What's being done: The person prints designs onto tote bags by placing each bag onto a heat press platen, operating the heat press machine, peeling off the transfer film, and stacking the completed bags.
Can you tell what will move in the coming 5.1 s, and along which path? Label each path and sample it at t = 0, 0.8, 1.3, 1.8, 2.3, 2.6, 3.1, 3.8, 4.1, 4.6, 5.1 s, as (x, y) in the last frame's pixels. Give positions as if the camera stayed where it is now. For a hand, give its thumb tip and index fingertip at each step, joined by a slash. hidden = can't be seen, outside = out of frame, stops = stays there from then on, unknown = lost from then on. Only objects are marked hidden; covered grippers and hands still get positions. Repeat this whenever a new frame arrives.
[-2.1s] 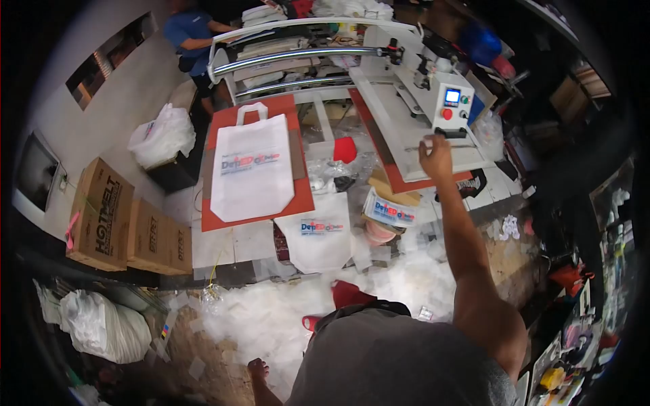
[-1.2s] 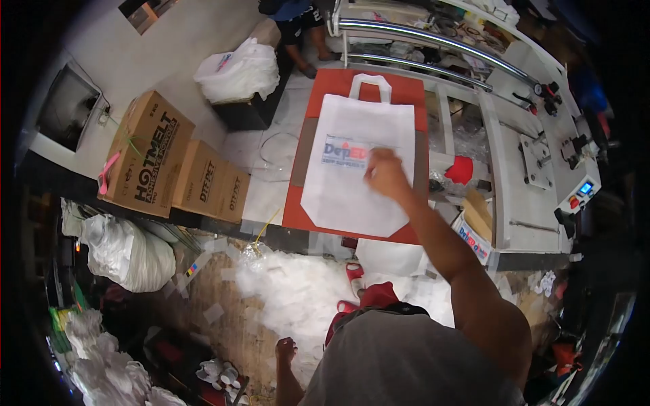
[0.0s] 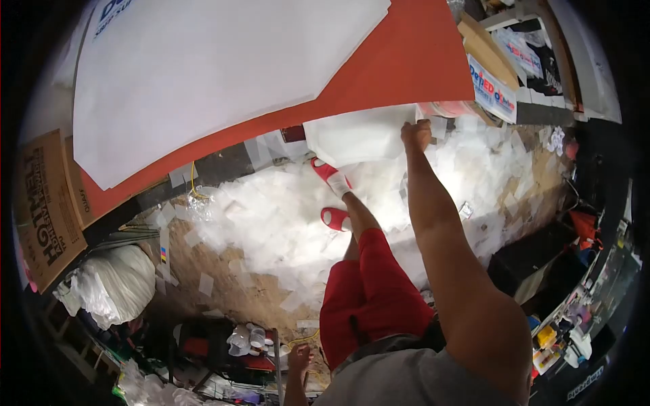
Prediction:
white printed tote bag: (361, 135) (417, 339) hidden hidden hidden hidden hidden hidden hidden hidden hidden
translucent transfer film: hidden (403, 275) (615, 304) hidden hidden hidden hidden hidden hidden hidden hidden
left hand: (308, 344)/(308, 342) (322, 269)/(331, 244) unknown
right hand: (404, 119)/(420, 119) (490, 260)/(470, 244) (615, 244)/(604, 191) unknown

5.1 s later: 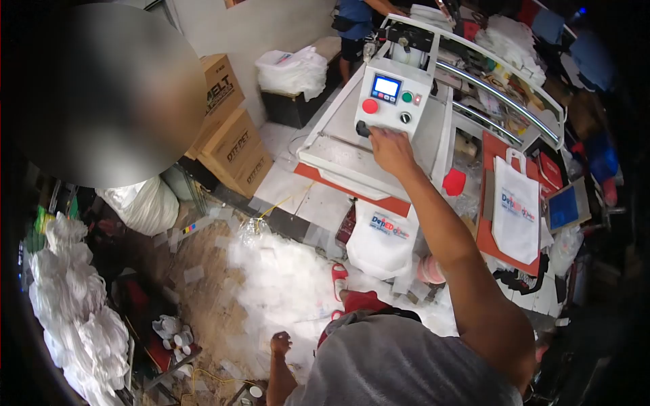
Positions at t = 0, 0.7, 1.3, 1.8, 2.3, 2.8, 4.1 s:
white heat press head with control box: (381, 117) (366, 119) stops
white printed tote bag: (384, 235) (384, 235) (384, 235) (384, 235) (384, 234) (385, 238) (610, 203)
translucent transfer film: (518, 208) (518, 208) (518, 207) (425, 343) hidden hidden hidden
translucent transfer film: (389, 226) (389, 226) (389, 226) (389, 226) (388, 227) (389, 233) (610, 199)
left hand: (286, 331)/(288, 331) (330, 334)/(331, 337) (398, 322)/(392, 321) (371, 353)/(369, 351) outside (350, 380)/(351, 381) (605, 194)/(617, 182)
right hand: (374, 139)/(373, 129) (520, 224)/(520, 221) (535, 212)/(537, 210) (453, 279)/(451, 280) (401, 258)/(410, 258) (414, 261)/(414, 260) (613, 228)/(624, 229)

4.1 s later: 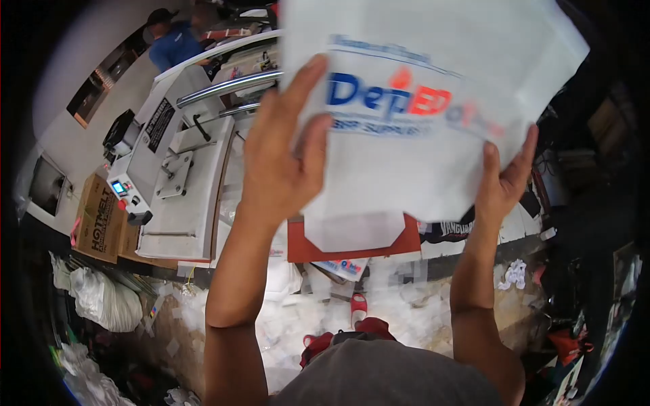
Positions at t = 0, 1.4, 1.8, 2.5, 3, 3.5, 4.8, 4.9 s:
white heat press head with control box: (168, 183) (168, 183) (168, 183) (166, 183) (179, 187) (248, 169) (272, 156) (272, 156)
white printed tote bag: (406, 107) (336, 188) (336, 188) (336, 188) (336, 188) (336, 188) hidden hidden
translucent transfer film: (411, 96) (344, 182) (344, 182) (344, 182) (344, 182) (344, 182) hidden hidden
left hand: (320, 117)/(312, 60) (261, 305)/(260, 307) (286, 394)/(288, 395) (257, 391)/(262, 391) (261, 389)/(261, 390) (228, 354)/(226, 358) (177, 328)/(179, 329) (174, 328)/(175, 328)
right hand: (490, 142)/(532, 125) (353, 197)/(349, 193) (161, 241)/(154, 238) (127, 227)/(129, 222) (145, 221)/(145, 219) (201, 219)/(217, 215) (185, 196)/(188, 190) (192, 188)/(196, 183)

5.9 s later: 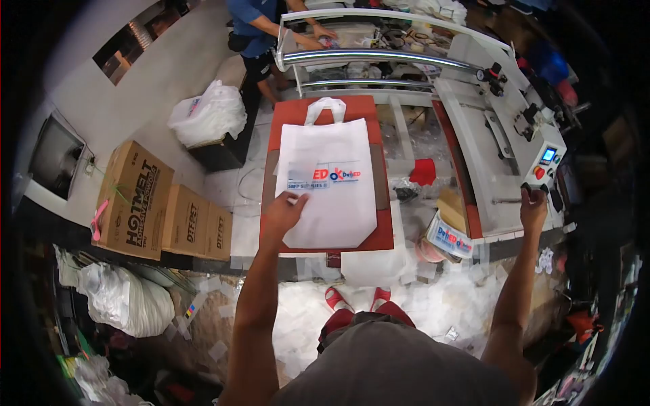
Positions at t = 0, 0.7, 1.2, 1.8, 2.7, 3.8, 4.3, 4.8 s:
white printed tote bag: (374, 266) (374, 266) (374, 266) (380, 238) (429, 279) (315, 182) stops
translucent transfer film: (305, 178) (200, 231) hidden hidden hidden hidden hidden hidden
left hand: (305, 196)/(293, 196) (244, 286)/(243, 290) (300, 329)/(300, 332) (325, 342)/(321, 342) (420, 271)/(411, 271) (274, 191)/(270, 177) (275, 182)/(274, 169) (273, 180)/(271, 167)
right hand: (526, 188)/(533, 191) (533, 188)/(538, 188) (409, 239)/(414, 239) (394, 243)/(402, 244) (447, 294)/(447, 286) (359, 181)/(377, 167) (324, 191)/(328, 172) (325, 189)/(326, 172)

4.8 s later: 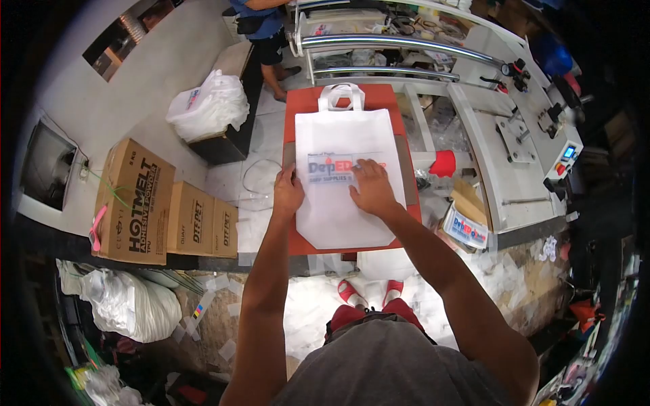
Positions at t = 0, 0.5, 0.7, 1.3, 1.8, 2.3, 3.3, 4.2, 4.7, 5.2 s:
white heat press head with control box: (524, 145) (524, 145) (524, 145) (526, 145) (535, 148) (532, 150) (403, 147) (337, 137) stops
white printed tote bag: (347, 178) (351, 175) (352, 177) (363, 187) (363, 187) (363, 187) (363, 187) hidden hidden hidden
left hand: (295, 176)/(291, 161) (299, 204)/(294, 189) (302, 204)/(296, 190) (266, 259)/(262, 253) (298, 318)/(298, 319) (310, 311)/(311, 310) (348, 337)/(349, 334) (379, 375)/(382, 375) (422, 206)/(410, 210) (409, 201)/(398, 194)
right hand: (355, 185)/(356, 167) (525, 196)/(532, 189) (553, 197)/(562, 191) (549, 185)/(551, 181) (551, 188)/(555, 185) (551, 191)/(553, 184) (450, 203)/(453, 196) (516, 218)/(516, 212) (543, 175)/(544, 172) (531, 158)/(533, 155)

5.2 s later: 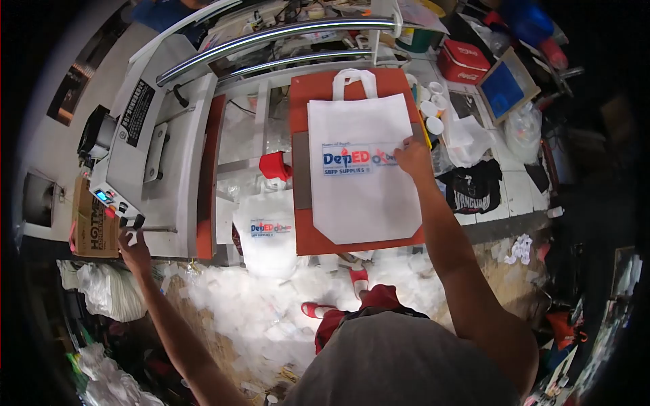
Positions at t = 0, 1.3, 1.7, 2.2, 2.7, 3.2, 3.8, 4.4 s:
white printed tote bag: (269, 233) (270, 238) (266, 238) (269, 286) (283, 333) (318, 247) (368, 168) (366, 168)
left hand: (139, 230)/(128, 227) (312, 400)/(313, 401) (297, 386)/(298, 387) (263, 348)/(273, 347) (263, 332)/(260, 319) (211, 224)/(181, 189) (318, 161)/(313, 146) (282, 193)/(275, 181)
right hand: (399, 146)/(407, 140) (295, 250)/(306, 246) (285, 244)/(300, 240) (289, 291)/(294, 279) (323, 315)/(325, 308) (405, 201)/(416, 151) (406, 150)/(411, 128) (436, 158)/(439, 151)

